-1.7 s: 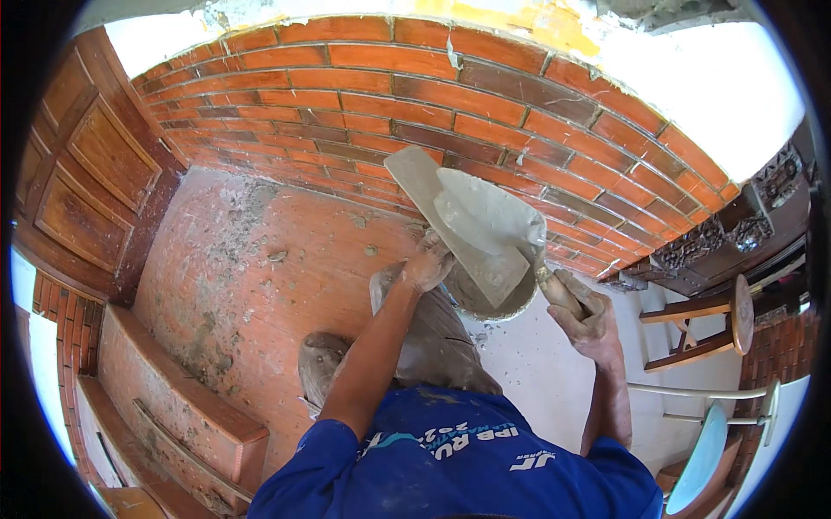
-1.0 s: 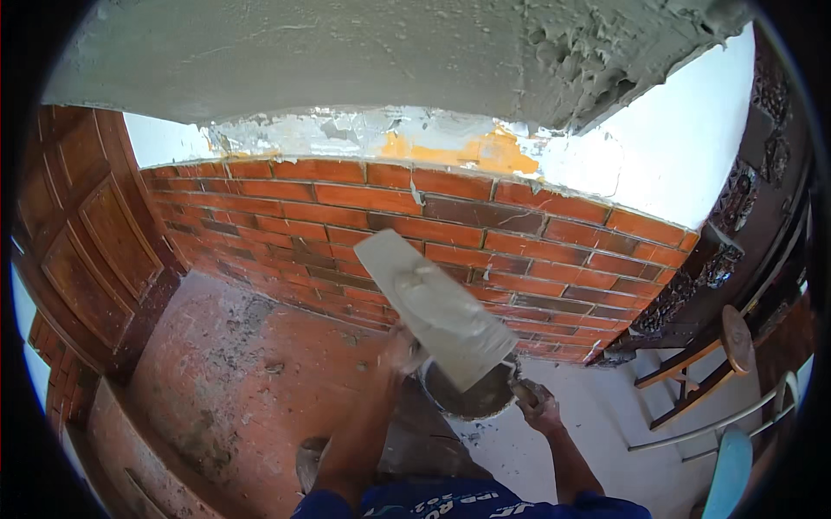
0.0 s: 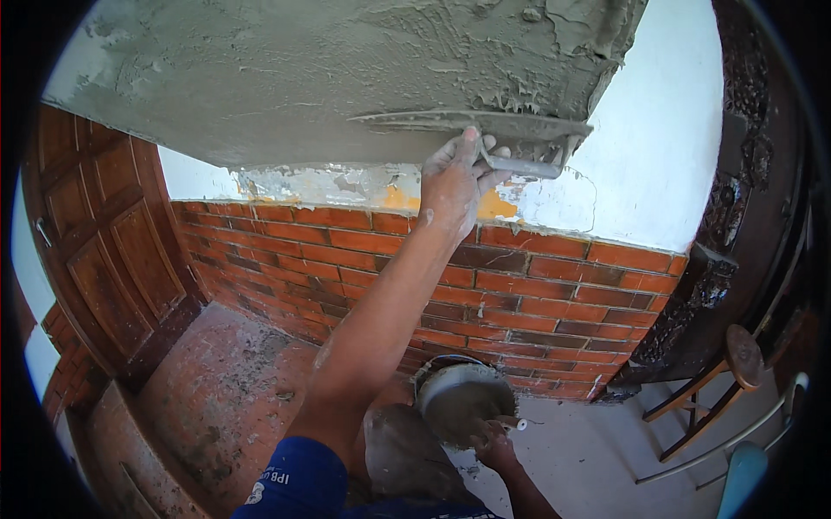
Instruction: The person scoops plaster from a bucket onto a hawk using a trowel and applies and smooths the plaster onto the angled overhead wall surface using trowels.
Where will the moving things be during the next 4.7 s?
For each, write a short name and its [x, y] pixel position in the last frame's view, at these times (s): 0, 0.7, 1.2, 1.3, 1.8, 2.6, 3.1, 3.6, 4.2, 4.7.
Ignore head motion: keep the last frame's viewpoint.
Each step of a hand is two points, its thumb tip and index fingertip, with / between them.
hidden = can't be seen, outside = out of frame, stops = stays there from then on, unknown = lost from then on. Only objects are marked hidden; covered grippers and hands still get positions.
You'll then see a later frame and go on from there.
rectangular plastering trowel (hawk): [483, 128] [430, 12] [307, 249] [296, 280] [274, 366] [403, 401] [438, 384] [422, 348] [351, 91] outside
pointed trowel with wooden handle: [493, 423] [489, 424] [484, 420] [496, 416] [488, 414] [474, 413] [482, 383] [517, 422] [507, 419] [503, 418]
left hand: [472, 130]/[481, 135] outside/[443, 8] unknown
right hand: [471, 440]/[478, 422] [456, 449]/[461, 430] [459, 443]/[466, 423] [484, 429]/[491, 411] [487, 426]/[501, 419] [517, 433]/[512, 438] [523, 427]/[530, 404] [524, 421]/[527, 416] [515, 412]/[521, 406] [512, 409]/[519, 403]

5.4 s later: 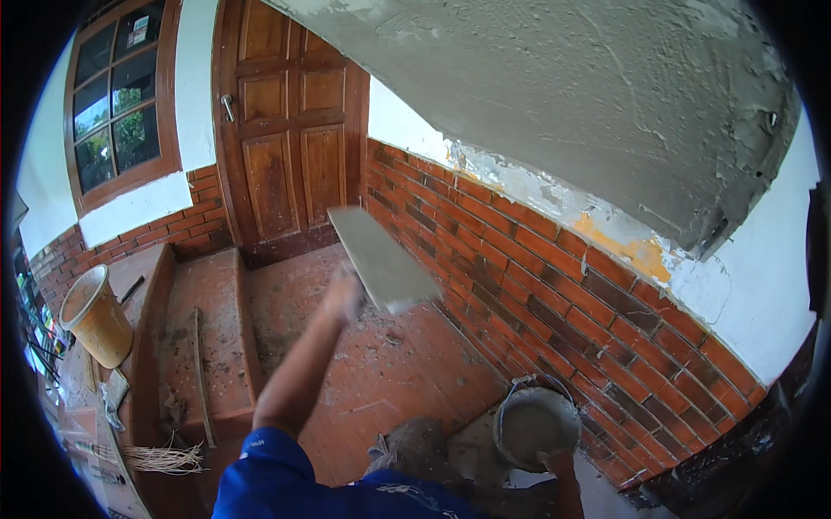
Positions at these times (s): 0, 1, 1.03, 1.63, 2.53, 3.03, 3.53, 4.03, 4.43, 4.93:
rectangular plastering trowel (hawk): [382, 259] [525, 405] [529, 408] [532, 404] [457, 154] [407, 33] [324, 46] [444, 65] [456, 61] [474, 57]
pointed trowel with wooden handle: [545, 458] [565, 423] [568, 425] [581, 416] [552, 463] [550, 460] [547, 458] stops
left hand: [372, 267]/[383, 265] [522, 420]/[528, 416] [523, 420]/[530, 417] [524, 413]/[529, 410] [454, 149]/[461, 149] [378, 29]/[390, 33] [306, 38]/[320, 40] [425, 65]/[431, 74] outside [448, 63]/[449, 71]
right hand: [538, 459]/[551, 454] [577, 470]/[588, 460] [573, 469]/[586, 458] [595, 460]/[596, 456] [561, 463]/[571, 465] [544, 462]/[560, 459] [541, 460]/[552, 451] [545, 455]/[555, 451] [545, 453]/[558, 448] [553, 458]/[562, 456]

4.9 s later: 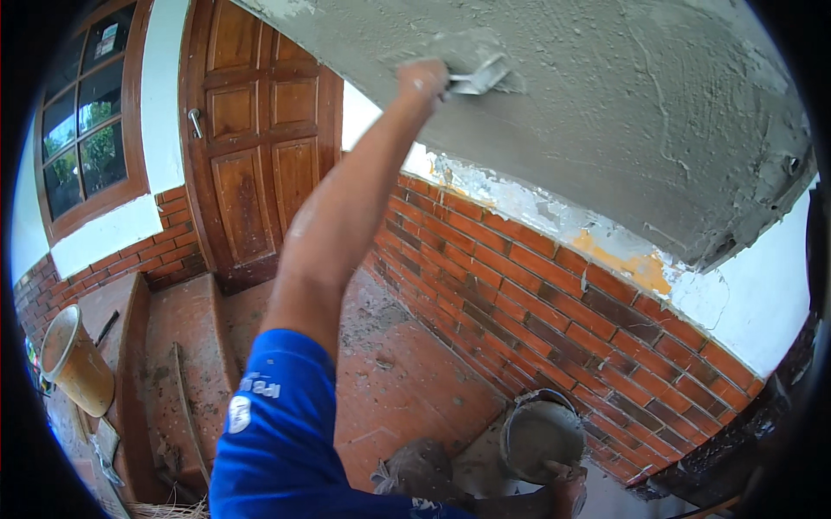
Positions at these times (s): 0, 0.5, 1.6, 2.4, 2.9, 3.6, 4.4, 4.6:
rectangular plastering trowel (hawk): [470, 65] [278, 78] [533, 420] [518, 409] [470, 166] outside [422, 126] [444, 101]
pointed trowel with wooden handle: [554, 468] [549, 470] [578, 436] [574, 445] [565, 469] [562, 466] stops
left hand: [442, 72]/[443, 81] [255, 75]/[265, 87] [530, 430]/[531, 425] [515, 413]/[521, 406] [458, 167]/[467, 168] outside [411, 127]/[417, 132] [431, 98]/[435, 109]
right hand: [565, 468]/[572, 465] [542, 470]/[560, 469] [579, 479]/[587, 468] [599, 468]/[592, 464] [570, 467]/[581, 464] [556, 463]/[573, 449] [557, 461]/[568, 455] [569, 469]/[568, 464]

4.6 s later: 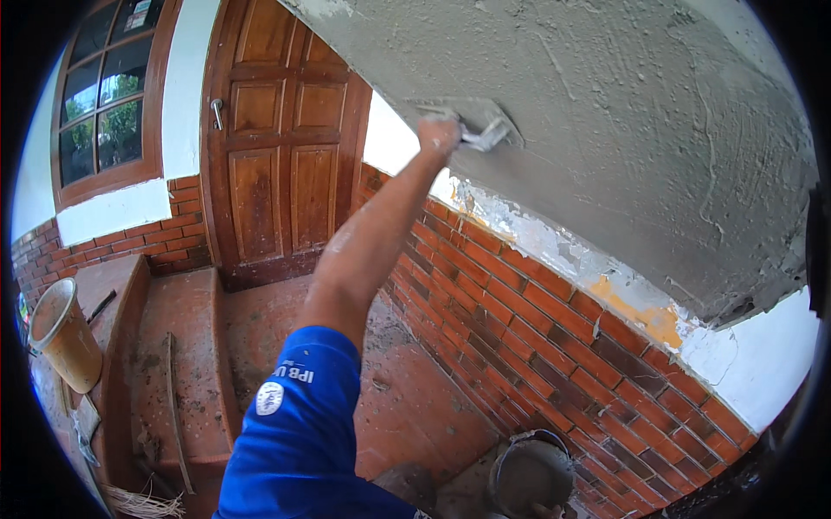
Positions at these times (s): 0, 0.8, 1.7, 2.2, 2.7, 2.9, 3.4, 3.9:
rectangular plastering trowel (hawk): [469, 123] [273, 193] [509, 447] [519, 451] [519, 427] [556, 381] [718, 173] [742, 56]
pointed trowel with wooden handle: [541, 510] [548, 489] [569, 486] [573, 482] [548, 508] stops
left hand: [456, 119]/[458, 131] [259, 196]/[272, 184] [506, 457]/[503, 450] [510, 461]/[513, 456] [516, 438]/[519, 432] [550, 398]/[560, 393] [718, 175]/[706, 177] [717, 19]/[721, 30]
right hand: [553, 508]/[552, 503] [558, 503]/[567, 495] outside outside/[588, 509] [553, 506]/[564, 501] [572, 475]/[583, 462] [749, 287]/[757, 243] unknown

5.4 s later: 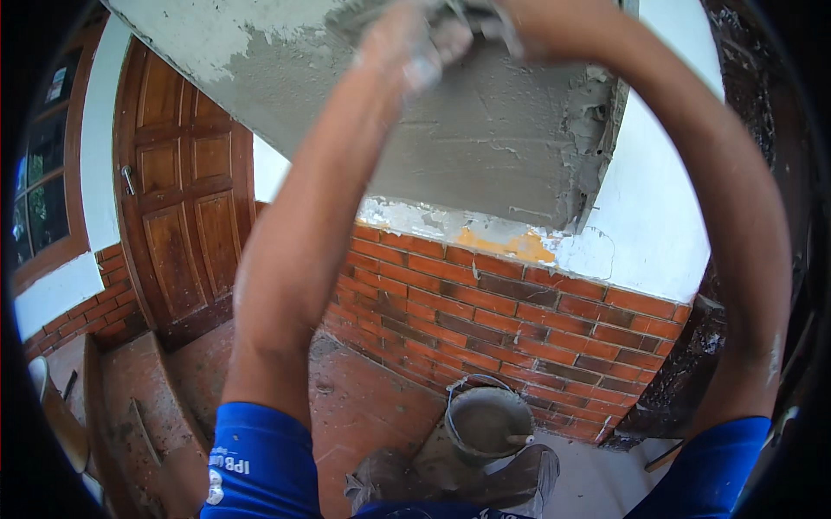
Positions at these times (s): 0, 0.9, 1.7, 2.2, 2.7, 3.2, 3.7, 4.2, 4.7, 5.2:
rectangular plastering trowel (hawk): [448, 17] [328, 58] [333, 84] [543, 62] [480, 301] [475, 369] [493, 389] [432, 380] [420, 400] [418, 409]
pointed trowel with wooden handle: [515, 440] [515, 440] [515, 440] [515, 440] [515, 440] [512, 437] [509, 434] [506, 431] [517, 438] [501, 422]
left hand: outside [348, 266]/[360, 266] [331, 516]/[330, 518] [319, 504]/[321, 507] [336, 464]/[333, 461] [429, 378]/[421, 380] [474, 401]/[475, 411] [430, 393]/[436, 396] [412, 402]/[425, 407] [406, 411]/[423, 414]
right hand: [510, 26]/[492, 7] [329, 85]/[341, 72] [327, 119]/[344, 114] [514, 88]/[524, 89] [488, 350]/[492, 349] [442, 402]/[467, 396] [485, 424]/[495, 417] [503, 429]/[511, 422] [510, 440]/[512, 432] [513, 434]/[515, 428]

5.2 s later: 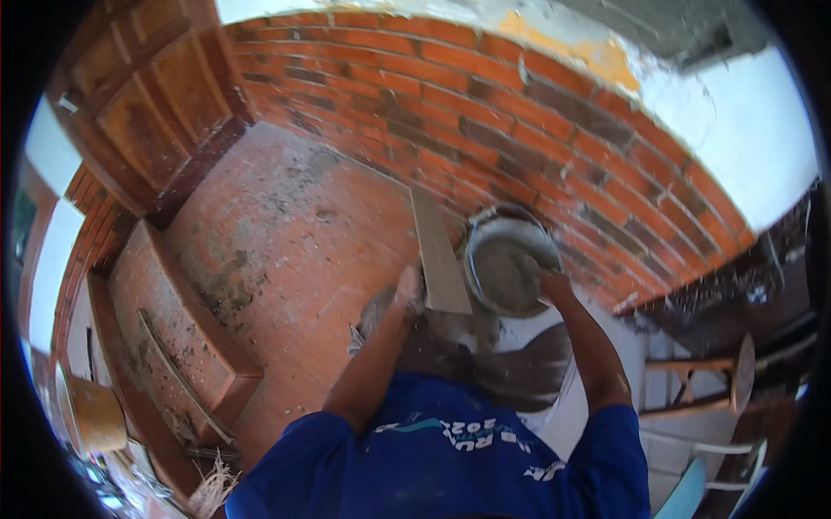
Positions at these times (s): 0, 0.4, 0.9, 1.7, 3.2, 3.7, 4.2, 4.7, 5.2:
rectangular plastering trowel (hawk): [439, 253] [436, 259] [490, 255] [491, 263] [592, 35] [568, 10] outside outside [425, 127]
pointed trowel with wooden handle: [530, 270] [503, 292] [538, 263] [562, 276] [556, 278] [556, 278] [551, 272] [542, 266] [557, 297]
left hand: [424, 255]/[444, 259] [422, 270]/[434, 269] [478, 257]/[490, 258] [469, 251]/[487, 242] [577, 28]/[588, 33] [566, 2]/[575, 13] outside unknown
right hand: [540, 288]/[543, 281] [522, 314]/[520, 319] [548, 315]/[552, 303] [578, 300]/[577, 292] [549, 286]/[558, 268] [547, 281]/[555, 266] [545, 277]/[553, 262] [535, 265]/[543, 250] [450, 195]/[445, 161]

